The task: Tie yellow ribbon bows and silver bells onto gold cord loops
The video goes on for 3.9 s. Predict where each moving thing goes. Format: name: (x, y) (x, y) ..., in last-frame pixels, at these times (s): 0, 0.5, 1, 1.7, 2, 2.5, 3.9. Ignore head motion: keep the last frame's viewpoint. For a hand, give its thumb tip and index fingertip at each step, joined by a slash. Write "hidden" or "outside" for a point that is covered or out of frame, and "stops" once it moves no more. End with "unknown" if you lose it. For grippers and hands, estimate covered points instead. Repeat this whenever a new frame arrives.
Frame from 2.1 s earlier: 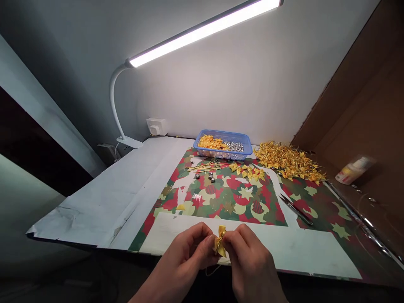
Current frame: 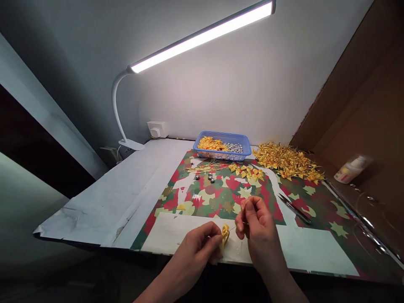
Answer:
yellow ribbon bow with bell: (225, 234) (219, 231) (218, 235) (222, 234) (222, 235) (225, 235) (238, 223)
thin gold cord: (237, 244) hidden hidden hidden hidden hidden (266, 234)
left hand: (225, 233)/(222, 247) (214, 221)/(208, 237) (213, 231)/(208, 240) (229, 237)/(225, 224) (230, 238)/(224, 237) (232, 236)/(231, 230) (243, 223)/(240, 208)
right hand: (248, 198)/(244, 211) (237, 229)/(230, 232) (240, 230)/(228, 231) (249, 227)/(234, 226) (249, 227)/(234, 225) (256, 220)/(240, 219) (292, 217)/(289, 213)

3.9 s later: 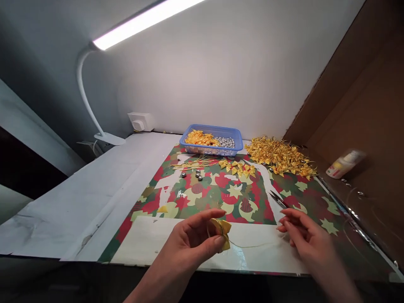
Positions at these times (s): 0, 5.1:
yellow ribbon bow with bell: (222, 233) (247, 214)
red-handled thread snips: (284, 207) (257, 214)
thin gold cord: (252, 246) (237, 233)
right hand: (283, 218)/(280, 213) (257, 211)/(253, 223)

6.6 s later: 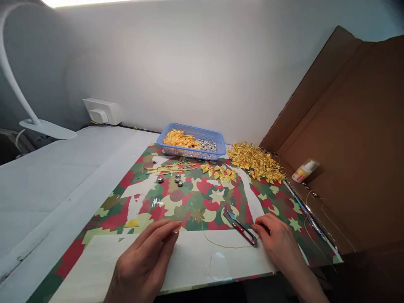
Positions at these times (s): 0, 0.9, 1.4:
thin gold cord: (226, 247) (253, 240) hidden
left hand: (175, 239)/(180, 229) (231, 231)/(240, 229) (238, 230)/(236, 240)
right hand: (256, 221)/(257, 230) (270, 216)/(267, 225) (255, 231)/(248, 220)

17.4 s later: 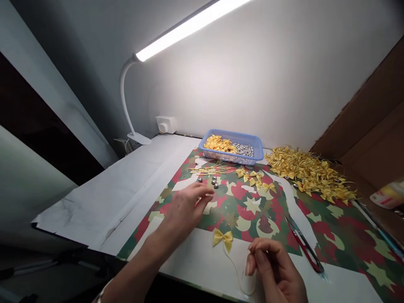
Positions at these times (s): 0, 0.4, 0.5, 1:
small silver bell: (216, 185) (218, 199) (218, 205) (223, 245)
left hand: (211, 194)/(217, 197) (223, 187)/(222, 180) (223, 187)/(222, 181) (231, 243)/(228, 237)

